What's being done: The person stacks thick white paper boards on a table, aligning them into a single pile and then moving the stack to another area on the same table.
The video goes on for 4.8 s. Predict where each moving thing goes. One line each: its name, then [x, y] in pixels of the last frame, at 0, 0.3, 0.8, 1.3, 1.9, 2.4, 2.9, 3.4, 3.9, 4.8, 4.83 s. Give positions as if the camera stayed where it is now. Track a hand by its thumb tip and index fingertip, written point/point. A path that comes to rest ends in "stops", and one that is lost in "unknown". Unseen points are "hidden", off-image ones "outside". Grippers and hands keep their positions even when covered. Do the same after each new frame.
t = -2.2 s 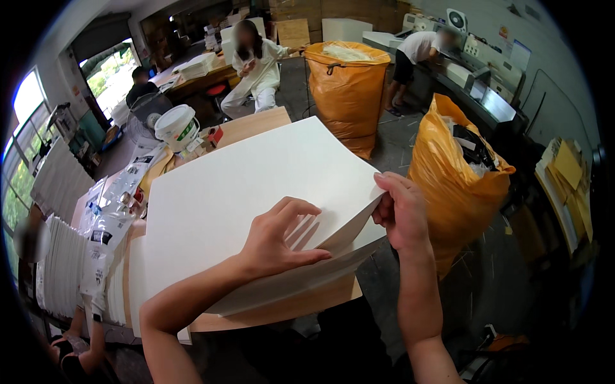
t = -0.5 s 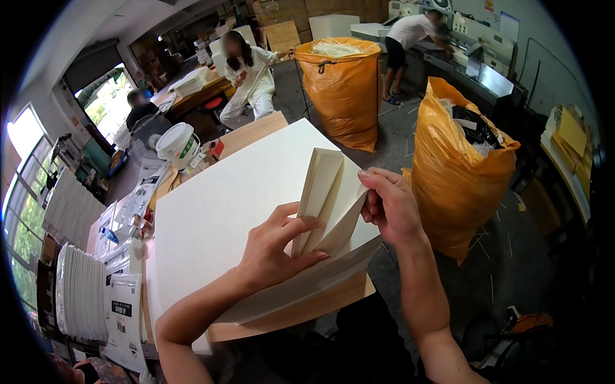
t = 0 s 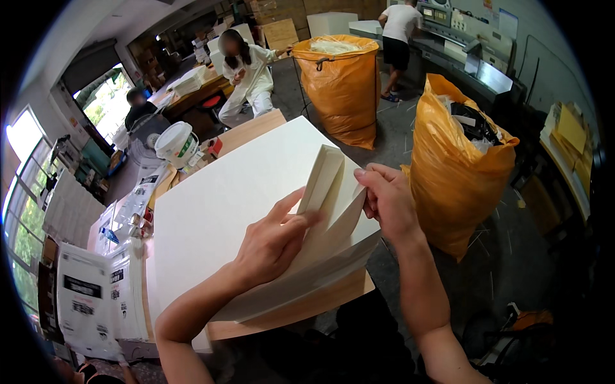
batch of white paper boards: [250, 200] [250, 200] [262, 200] [258, 194] [250, 196] [244, 194] [249, 193] [245, 196] [250, 196] [255, 202] [257, 201]
left hand: [313, 243]/[317, 219] [319, 252]/[320, 222] [325, 259]/[337, 219] [320, 239]/[320, 214] [313, 236]/[326, 222] [326, 258]/[330, 220] [309, 245]/[325, 227] [312, 237]/[326, 217] [313, 246]/[327, 220] [324, 255]/[348, 223] [325, 255]/[345, 218]
right hand: [354, 173]/[368, 199] [362, 171]/[375, 196] [343, 261]/[335, 247] [349, 247]/[343, 234] [361, 190]/[377, 209] [372, 180]/[381, 206] [366, 182]/[373, 206] [369, 183]/[377, 209] [372, 179]/[378, 204] [342, 263]/[338, 249] [344, 263]/[340, 249]

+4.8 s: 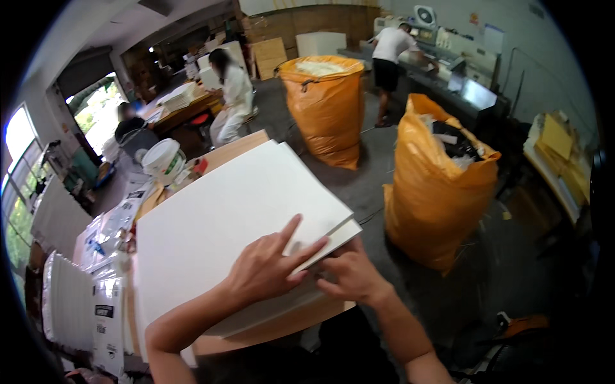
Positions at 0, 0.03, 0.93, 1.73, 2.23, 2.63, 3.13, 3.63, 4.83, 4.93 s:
left hand: [302, 272]/[323, 241] [302, 272]/[320, 237] [291, 250]/[310, 236] [287, 254]/[310, 234] [300, 269]/[308, 236] [290, 257]/[307, 237] [292, 264]/[308, 236] [300, 270]/[312, 240] [293, 250]/[321, 228] [292, 249]/[317, 235]
right hand: [319, 280]/[315, 266] [320, 280]/[317, 266] [343, 207]/[350, 226] [339, 207]/[347, 227] [343, 200]/[350, 223] [342, 203]/[348, 225] [340, 208]/[346, 232] [357, 216]/[361, 230] [339, 219]/[352, 234] [344, 213]/[353, 233]

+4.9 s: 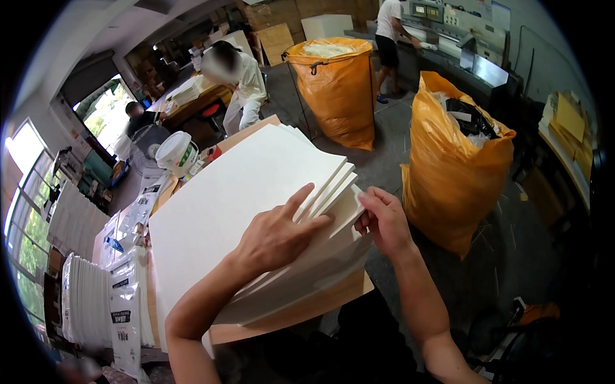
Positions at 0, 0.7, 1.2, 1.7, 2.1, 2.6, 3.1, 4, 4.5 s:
batch of white paper boards: [242, 204] [248, 203] [249, 203] [250, 202] [248, 202] [248, 202] [246, 204] [239, 215] [247, 244]
left hand: [306, 233]/[330, 217] [318, 253]/[331, 217] [311, 246]/[325, 224] [313, 248]/[330, 220] [311, 245]/[328, 222] [304, 238]/[329, 220] [314, 253]/[331, 222] [183, 306]/[171, 286] [242, 352]/[218, 346]
right hand: [357, 194]/[367, 214] [356, 189]/[364, 211] [355, 191]/[364, 213] [362, 189]/[366, 212] [355, 190]/[362, 212] [354, 195]/[360, 217] [375, 198]/[378, 212] [314, 269]/[315, 241] [327, 265]/[324, 243]

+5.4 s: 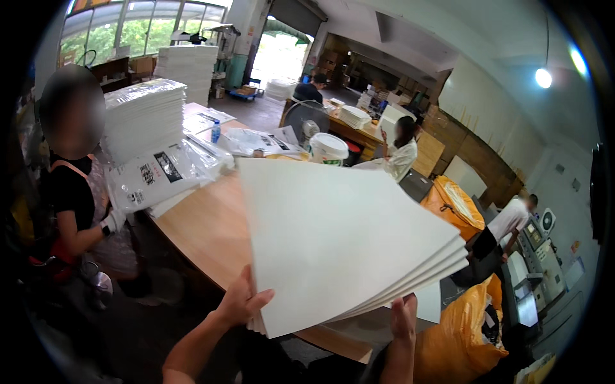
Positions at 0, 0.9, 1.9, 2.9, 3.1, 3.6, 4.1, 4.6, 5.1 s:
batch of white paper boards: [341, 240] [211, 254] [369, 245] stops
batch of white paper boards: hidden [364, 256] [364, 256] [370, 256] [380, 255] [392, 253] stops
left hand: [269, 291]/[263, 263] [177, 309]/[177, 302] [261, 240]/[265, 230] [410, 302]/[413, 297] [409, 295]/[415, 291] [408, 313]/[422, 290] [407, 291]/[427, 283] [405, 311]/[423, 297] [407, 309]/[424, 298]
right hand: [400, 300]/[392, 280] [234, 283]/[240, 285] [438, 321]/[435, 314] [441, 313]/[440, 326] [443, 299]/[440, 312] [451, 292]/[445, 301] [447, 290]/[442, 304] [453, 291]/[446, 306] [451, 290]/[447, 303]

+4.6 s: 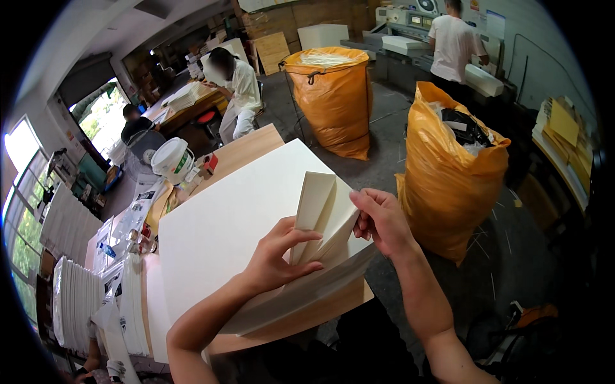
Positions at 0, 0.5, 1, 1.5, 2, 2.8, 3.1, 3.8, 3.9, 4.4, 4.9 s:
left hand: [318, 267]/[320, 237] [318, 263]/[322, 237] [314, 259]/[321, 236] [319, 268]/[327, 237] [320, 254]/[322, 228] [330, 273]/[331, 230] [322, 269]/[327, 229] [321, 266]/[325, 233] [318, 265]/[325, 231] [318, 263]/[327, 235] [316, 259]/[329, 234]
right hand: [354, 190]/[365, 214] [352, 189]/[364, 210] [351, 194]/[365, 213] [345, 259]/[345, 249] [348, 259]/[345, 248] [355, 200]/[365, 221] stops

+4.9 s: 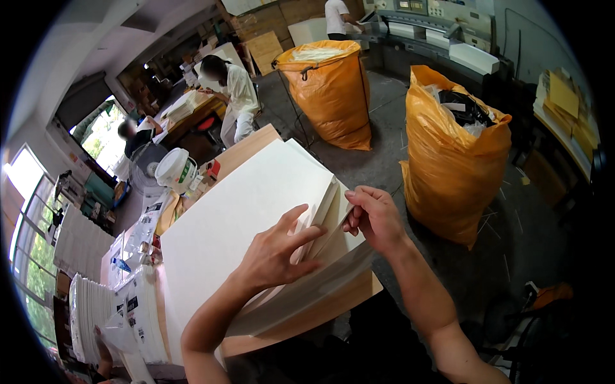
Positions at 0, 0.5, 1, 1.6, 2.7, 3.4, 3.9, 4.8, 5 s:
left hand: [314, 256]/[325, 230] [321, 265]/[339, 233] [324, 251]/[324, 208] [311, 242]/[326, 223] [319, 261]/[324, 232] [319, 262]/[326, 232] [318, 256]/[331, 228] [317, 262]/[330, 232] [325, 261]/[334, 220]
right hand: [350, 190]/[359, 211] [341, 262]/[335, 245] [353, 248]/[348, 238] [349, 198]/[360, 219] [350, 195]/[358, 216] [350, 195]/[358, 216] [357, 201]/[362, 220] [343, 251]/[348, 241] [338, 271]/[334, 259]

